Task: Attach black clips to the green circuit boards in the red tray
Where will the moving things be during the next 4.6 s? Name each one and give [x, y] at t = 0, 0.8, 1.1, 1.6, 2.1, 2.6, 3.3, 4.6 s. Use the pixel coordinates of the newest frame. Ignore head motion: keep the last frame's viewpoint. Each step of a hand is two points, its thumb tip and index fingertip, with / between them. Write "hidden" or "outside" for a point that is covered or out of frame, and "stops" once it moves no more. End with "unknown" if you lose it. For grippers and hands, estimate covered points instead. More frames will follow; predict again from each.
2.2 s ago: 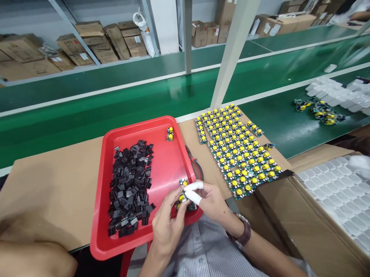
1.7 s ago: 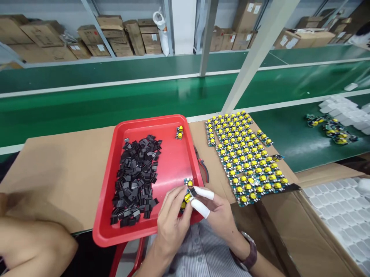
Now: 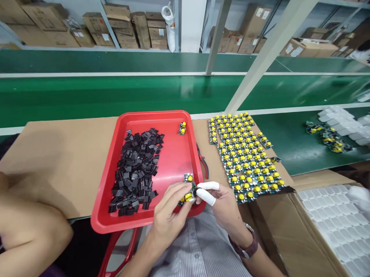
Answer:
left hand: [189, 199]/[194, 189] [192, 202]/[195, 189] [193, 203]/[196, 188] [193, 203]/[195, 191] [194, 203]/[196, 192] [194, 204]/[197, 189] [194, 206]/[198, 191] [195, 202]/[194, 189]
right hand: [198, 192]/[198, 188] [198, 193]/[199, 194] [198, 193]/[198, 191] [197, 194]/[197, 193] [198, 196]/[199, 194] [200, 195]/[199, 193] [198, 197]/[199, 191] [196, 195]/[192, 192]

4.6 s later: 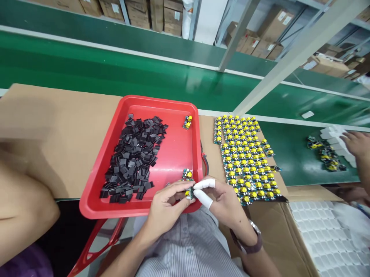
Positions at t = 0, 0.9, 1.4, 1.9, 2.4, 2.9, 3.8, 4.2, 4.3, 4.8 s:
green circuit board with yellow button: [190, 193] [189, 189] [188, 192] [186, 190] [186, 193] [184, 192] [182, 185] [180, 187] [179, 187] [183, 188]
left hand: [193, 199]/[194, 186] [190, 195]/[192, 181] [191, 198]/[192, 184] [188, 194]/[190, 182] [188, 198]/[191, 185] [189, 198]/[190, 184] [182, 194]/[180, 181] [179, 194]/[177, 183] [179, 194]/[177, 184] [181, 196]/[181, 187]
right hand: [195, 193]/[191, 189] [194, 188]/[195, 184] [193, 188]/[194, 187] [194, 189]/[193, 182] [192, 193]/[193, 191] [189, 193]/[190, 192] [194, 187]/[194, 185] [188, 194]/[192, 187] stops

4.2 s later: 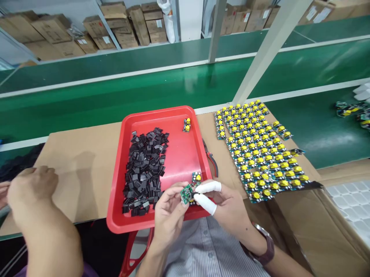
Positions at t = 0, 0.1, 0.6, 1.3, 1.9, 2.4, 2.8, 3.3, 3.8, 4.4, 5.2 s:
green circuit board with yellow button: [187, 194] [186, 194] [191, 195] [198, 196] [199, 199] [204, 201] [190, 195] [184, 188] [184, 189] [177, 129] [180, 125]
black plastic clip: [195, 192] [195, 193] [195, 193] [198, 192] [199, 196] [203, 198] [188, 193] [178, 188] [178, 190] hidden hidden
left hand: [187, 201]/[184, 190] [187, 201]/[183, 192] [191, 201]/[188, 193] [200, 203]/[195, 187] [198, 206]/[197, 193] [199, 209]/[200, 194] [191, 200]/[187, 188] [184, 196]/[180, 185] [184, 197]/[181, 185] [177, 136]/[176, 129] [156, 192]/[159, 189]
right hand: [195, 200]/[197, 193] [194, 200]/[197, 194] [194, 203]/[198, 193] [202, 195]/[204, 193] [203, 197]/[202, 194] [204, 197]/[202, 194] [195, 209]/[192, 191] [194, 209]/[191, 185] [207, 208]/[201, 182] [294, 164]/[278, 158] [170, 164]/[169, 162]

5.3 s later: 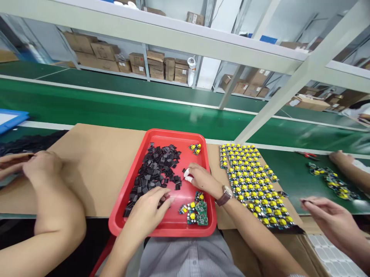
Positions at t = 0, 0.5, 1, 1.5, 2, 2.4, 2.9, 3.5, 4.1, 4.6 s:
green circuit board with yellow button: hidden hidden hidden [205, 205] [203, 201] [200, 196] [201, 197] [202, 199] stops
black plastic clip: hidden [191, 185] [199, 181] [215, 188] [215, 193] [204, 190] [202, 196] stops
black plastic clip: hidden [189, 185] [181, 184] [180, 174] hidden hidden hidden hidden hidden hidden
left hand: [172, 197]/[172, 195] [189, 188]/[191, 190] [183, 188]/[187, 186] [178, 175]/[181, 173] [201, 208]/[206, 194] [197, 202]/[196, 196] [199, 207]/[196, 193] [198, 211]/[200, 196] [199, 210]/[204, 196] [200, 206]/[204, 191]
right hand: [185, 178]/[184, 178] [191, 190]/[190, 182] [201, 181]/[200, 177] [217, 189]/[217, 186] [216, 195]/[215, 192] [207, 193]/[205, 189] [204, 199]/[202, 196] [206, 202]/[201, 202] [204, 200]/[202, 196] [206, 207]/[203, 197]

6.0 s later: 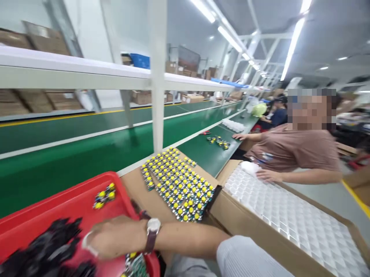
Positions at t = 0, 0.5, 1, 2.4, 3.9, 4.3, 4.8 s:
green circuit board with yellow button: hidden hidden [125, 264] [124, 269] outside stops
black plastic clip: hidden hidden outside [137, 258] [136, 273] [134, 275] [133, 276]

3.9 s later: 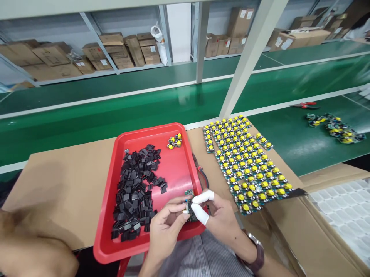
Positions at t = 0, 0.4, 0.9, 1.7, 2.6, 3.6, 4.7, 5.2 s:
green circuit board with yellow button: [188, 208] [187, 207] [187, 207] [189, 209] [189, 208] [185, 207] [164, 142] [165, 140]
left hand: [187, 213]/[188, 210] [187, 214]/[186, 215] [187, 215]/[187, 216] [189, 217]/[189, 217] [189, 218]/[193, 219] [187, 212]/[187, 199] [163, 143]/[161, 137] [172, 221]/[176, 213]
right hand: [195, 205]/[195, 206] [194, 204]/[192, 204] [195, 207]/[191, 205] [195, 205]/[193, 205] [197, 207]/[192, 208] [195, 210]/[188, 207] [195, 205]/[186, 196] [159, 186]/[159, 183]

